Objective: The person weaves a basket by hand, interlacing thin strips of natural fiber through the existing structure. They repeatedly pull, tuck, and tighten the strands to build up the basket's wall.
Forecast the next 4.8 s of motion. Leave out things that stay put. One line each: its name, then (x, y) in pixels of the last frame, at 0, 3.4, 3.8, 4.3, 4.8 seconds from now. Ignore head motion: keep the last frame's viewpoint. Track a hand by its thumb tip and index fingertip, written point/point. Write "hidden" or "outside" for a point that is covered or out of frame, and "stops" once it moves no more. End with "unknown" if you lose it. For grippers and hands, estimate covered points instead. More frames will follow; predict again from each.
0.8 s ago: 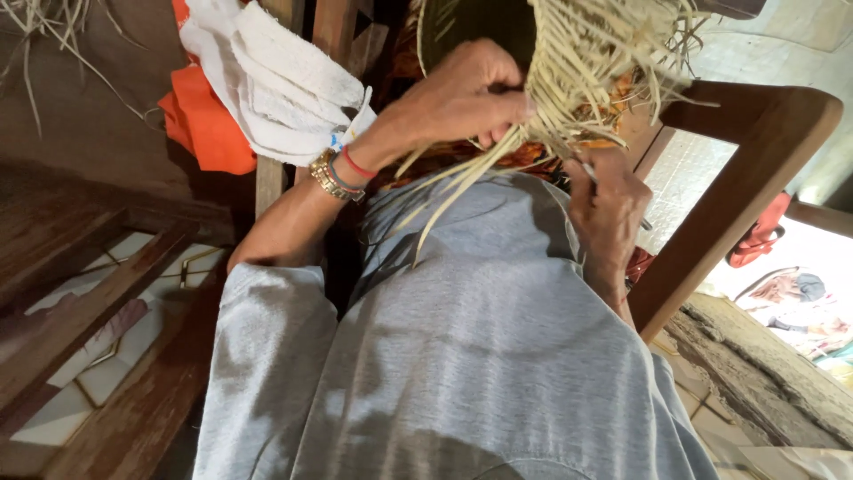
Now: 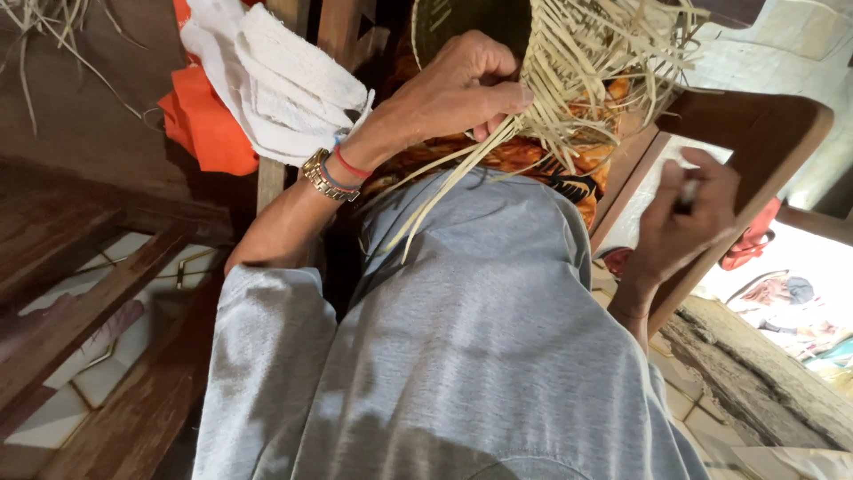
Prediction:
woven straw basket: (546, 60) (535, 79) (522, 57) (524, 51) (520, 42)
thin metal weaving tool: (688, 193) hidden (681, 185) (683, 172) (686, 157)
purple-handled knife: hidden (782, 72) (650, 109) hidden hidden
left hand: (529, 97)/(499, 119) (532, 140)/(532, 154) (490, 76)/(501, 75) (484, 88)/(450, 116) (499, 104)/(497, 109)
right hand: (675, 159)/(668, 159) (834, 45)/(820, 67) (649, 117)/(664, 112) (611, 145)/(618, 129) (655, 129)/(640, 128)

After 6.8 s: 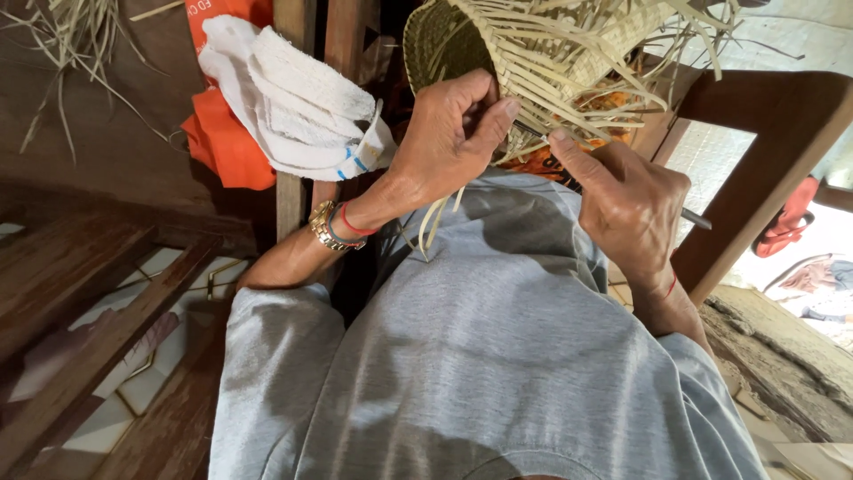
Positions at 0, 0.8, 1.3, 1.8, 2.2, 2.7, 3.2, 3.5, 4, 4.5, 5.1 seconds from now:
thin metal weaving tool: (633, 187) (610, 174) (588, 158) (622, 181) (601, 166) (593, 159) (605, 152) (604, 152) (597, 147) (572, 135) (587, 171)
left hand: (517, 103)/(486, 130) (514, 112)/(486, 131) (516, 107)/(503, 127) (524, 112)/(489, 136) (521, 111)/(520, 123) (516, 99)/(490, 119) (512, 116)/(535, 116) (528, 136)/(534, 142) (460, 135)/(460, 128) (529, 171)/(523, 179) (529, 162)/(546, 138)
right hand: (610, 153)/(564, 130) (588, 146)/(542, 129) (566, 140)/(547, 129) (602, 149)/(545, 128) (572, 138)/(547, 124) (568, 130)/(542, 123) (581, 119)/(565, 112) (568, 122)/(561, 117) (558, 120)/(554, 110) (568, 128)/(556, 135) (519, 153)/(521, 159)

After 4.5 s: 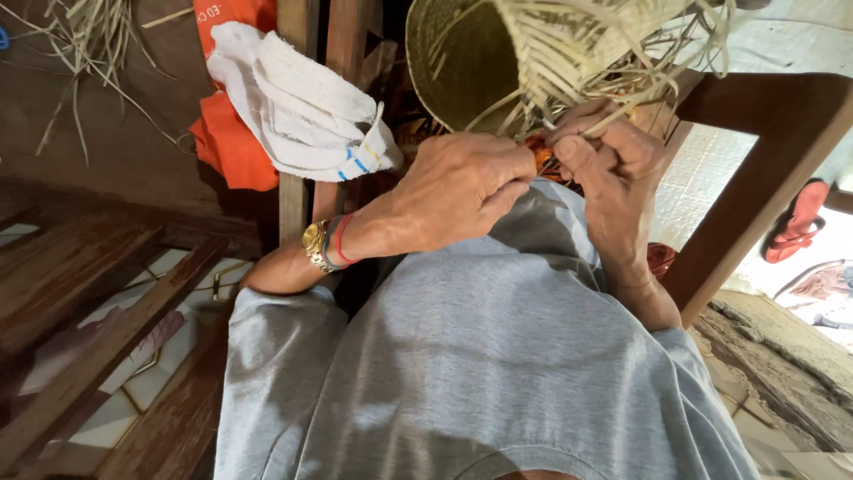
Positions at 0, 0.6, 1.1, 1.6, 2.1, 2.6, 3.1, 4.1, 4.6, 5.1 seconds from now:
woven straw basket: (536, 53) (518, 62) (521, 63) (537, 56) (551, 55) (541, 57) (548, 62) (533, 65) stops
thin metal weaving tool: (566, 137) (583, 173) (569, 171) (571, 146) (575, 139) (566, 143) (575, 146) (560, 153) stops
left hand: (524, 172)/(518, 180) (519, 162)/(535, 139) (483, 119)/(485, 134) (473, 125)/(479, 134) (479, 119)/(479, 129) (492, 124)/(490, 137) (491, 122)/(482, 135) (506, 125)/(505, 135) (511, 125)/(504, 133) (512, 124)/(515, 128)
right hand: (562, 130)/(551, 137) (516, 155)/(519, 162) (528, 169)/(521, 159) (559, 137)/(556, 124) (569, 131)/(565, 123) (560, 135)/(554, 126) (571, 136)/(566, 130) (553, 143)/(549, 138) (552, 142)/(544, 135) (559, 140)/(553, 135)

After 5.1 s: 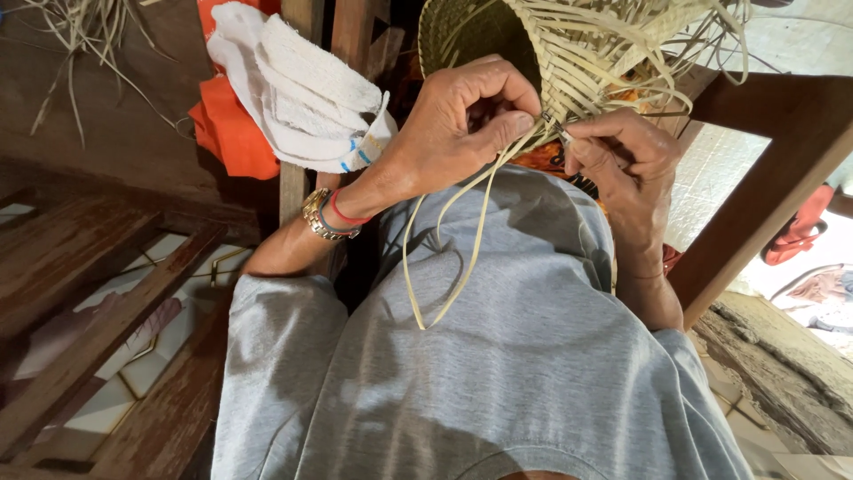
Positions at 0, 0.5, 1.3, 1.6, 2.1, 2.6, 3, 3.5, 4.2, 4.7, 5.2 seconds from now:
woven straw basket: (554, 56) (552, 55) (551, 54) (551, 55) (545, 53) stops
thin metal weaving tool: (577, 147) (575, 145) (574, 149) (574, 148) (580, 146) (598, 154) (596, 162) (594, 169) (600, 182) (609, 186) (710, 212)
left hand: (528, 117)/(531, 121) (523, 120)/(522, 128) (526, 124)/(521, 131) (529, 120)/(522, 130) (529, 111)/(510, 119) (535, 114)/(508, 110) (531, 119)/(506, 105) (522, 120)/(494, 138) (517, 134)/(505, 142) (516, 129)/(511, 141) (520, 107)/(517, 120)
right hand: (574, 135)/(568, 130) (568, 136)/(564, 131) (567, 139)/(565, 134) (567, 137)/(563, 132) (560, 131)/(554, 122) (574, 129)/(554, 121) (560, 135)/(548, 132) (580, 152)/(536, 125) (570, 150)/(542, 134) (600, 162)/(553, 128) (688, 168)/(666, 142)

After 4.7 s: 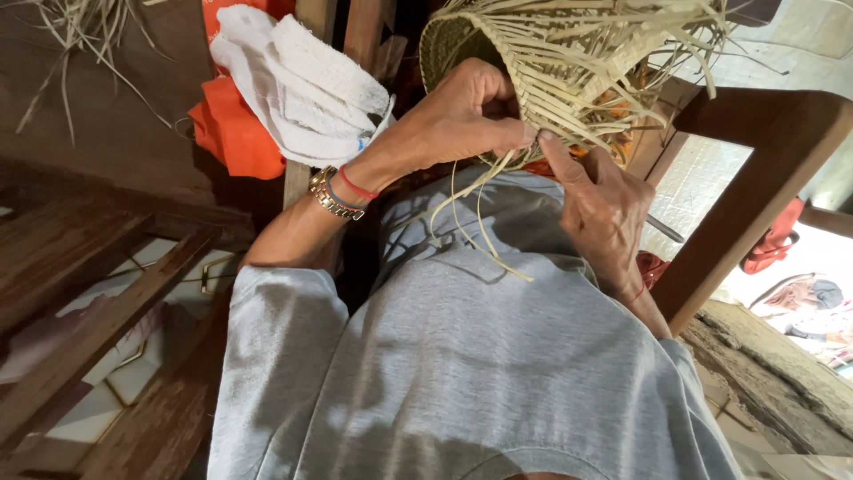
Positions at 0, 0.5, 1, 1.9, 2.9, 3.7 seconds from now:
thin metal weaving tool: (609, 191) (701, 218) (674, 202) (621, 170) (625, 190) (614, 182)
left hand: (526, 133)/(520, 145) (530, 113)/(526, 126) (528, 111)/(510, 127) (538, 110)/(526, 128) (534, 89)/(490, 115) (529, 103)/(493, 122)
right hand: (599, 169)/(558, 135) (680, 176)/(659, 152) (812, 189)/(801, 184) (586, 135)/(590, 144) (586, 140)/(559, 135) (581, 159)/(543, 139)

